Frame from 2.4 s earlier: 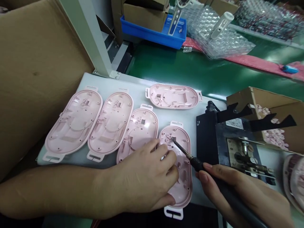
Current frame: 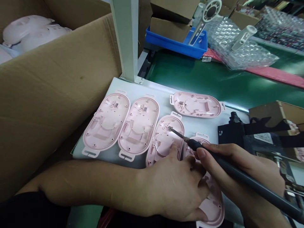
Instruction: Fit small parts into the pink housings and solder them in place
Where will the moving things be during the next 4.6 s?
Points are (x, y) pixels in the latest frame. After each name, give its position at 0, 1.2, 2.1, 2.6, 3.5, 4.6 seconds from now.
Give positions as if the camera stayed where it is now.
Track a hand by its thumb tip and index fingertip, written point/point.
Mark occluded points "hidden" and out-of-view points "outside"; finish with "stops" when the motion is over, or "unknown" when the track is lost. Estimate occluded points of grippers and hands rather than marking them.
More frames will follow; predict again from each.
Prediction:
black soldering iron: (226, 166) (224, 168) (294, 158) (271, 141) (237, 130) (233, 127)
left hand: (211, 216)/(202, 181) (211, 215)/(207, 180) (215, 218)/(202, 180) (184, 124)/(177, 111) (182, 126)/(176, 113) (181, 126)/(176, 113)
right hand: (201, 150)/(203, 150) (197, 153)/(200, 152) (249, 135)/(244, 131) (233, 118)/(227, 120) (207, 113)/(205, 118) (205, 112)/(203, 119)

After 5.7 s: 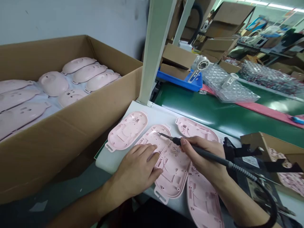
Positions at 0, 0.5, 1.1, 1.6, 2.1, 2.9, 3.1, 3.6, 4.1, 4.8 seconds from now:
black soldering iron: (202, 152) (200, 151) (198, 151) (198, 152) (201, 150) (173, 138) (171, 136) (168, 135) stops
left hand: (162, 168)/(160, 155) (162, 166)/(160, 155) (162, 166)/(160, 155) (162, 166)/(160, 155) (161, 169)/(160, 157) (143, 153)/(140, 139) (144, 154)/(140, 140) stops
right hand: (182, 140)/(182, 144) (182, 140)/(182, 144) (180, 140)/(181, 144) (179, 141)/(180, 145) (184, 141)/(182, 143) (159, 131)/(161, 136) (156, 129)/(158, 134) (153, 129)/(155, 133) stops

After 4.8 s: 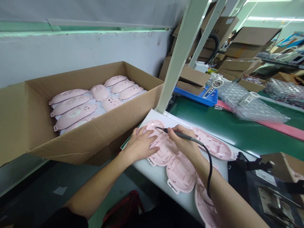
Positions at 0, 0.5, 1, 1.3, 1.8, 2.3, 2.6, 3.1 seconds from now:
pink oval housing: (152, 129) (152, 129) (158, 128) (159, 128) (180, 149) (177, 151) (161, 148) (201, 180)
pink oval housing: (163, 149) (163, 149) (163, 149) (163, 149) (168, 147) (167, 148) (154, 147) (178, 165)
pink oval housing: (181, 172) (181, 172) (181, 172) (181, 172) (181, 172) (190, 166) (177, 148) (183, 162)
pink oval housing: (208, 203) (208, 203) (208, 203) (208, 203) (223, 185) (190, 161) (178, 142) (182, 155)
black soldering iron: (181, 135) (184, 134) outside outside stops
left hand: (159, 149)/(157, 140) (159, 148)/(157, 140) (157, 136)/(154, 131) (158, 135)/(153, 127) (178, 158)/(172, 149) (166, 152)/(171, 149) (160, 129)/(160, 124) (185, 158)/(176, 138)
right hand: (169, 129)/(171, 135) (173, 127)/(174, 131) outside outside (221, 217)/(208, 193) (187, 186)/(182, 167) (174, 168)/(168, 151) (190, 171)/(215, 157)

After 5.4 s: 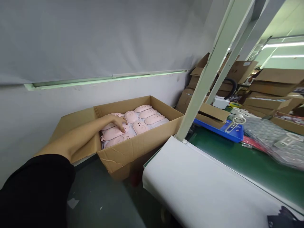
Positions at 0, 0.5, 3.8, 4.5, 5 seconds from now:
pink oval housing: hidden hidden (241, 175) (193, 163) (184, 159)
pink oval housing: hidden hidden (187, 186) (196, 181) (199, 185)
pink oval housing: hidden hidden (265, 203) (257, 207) (257, 207)
left hand: (127, 127)/(127, 124) (126, 126)/(127, 120) (199, 131)/(191, 139) (176, 159)/(177, 155) (175, 144)/(176, 144)

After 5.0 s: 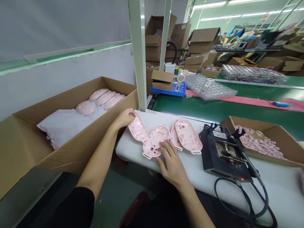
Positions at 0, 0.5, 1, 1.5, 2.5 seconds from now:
pink oval housing: (156, 141) (156, 140) (145, 140) (152, 141) (159, 128)
pink oval housing: (188, 136) (188, 136) (188, 136) (188, 136) (196, 140)
left hand: (133, 119)/(134, 119) (149, 137)/(151, 130) (136, 138)/(140, 136) (141, 139)/(144, 135) (169, 120)/(163, 121)
right hand: (158, 158)/(157, 151) (155, 155)/(161, 141) (149, 157)/(154, 144) (163, 150)/(166, 135) (215, 135)/(204, 132)

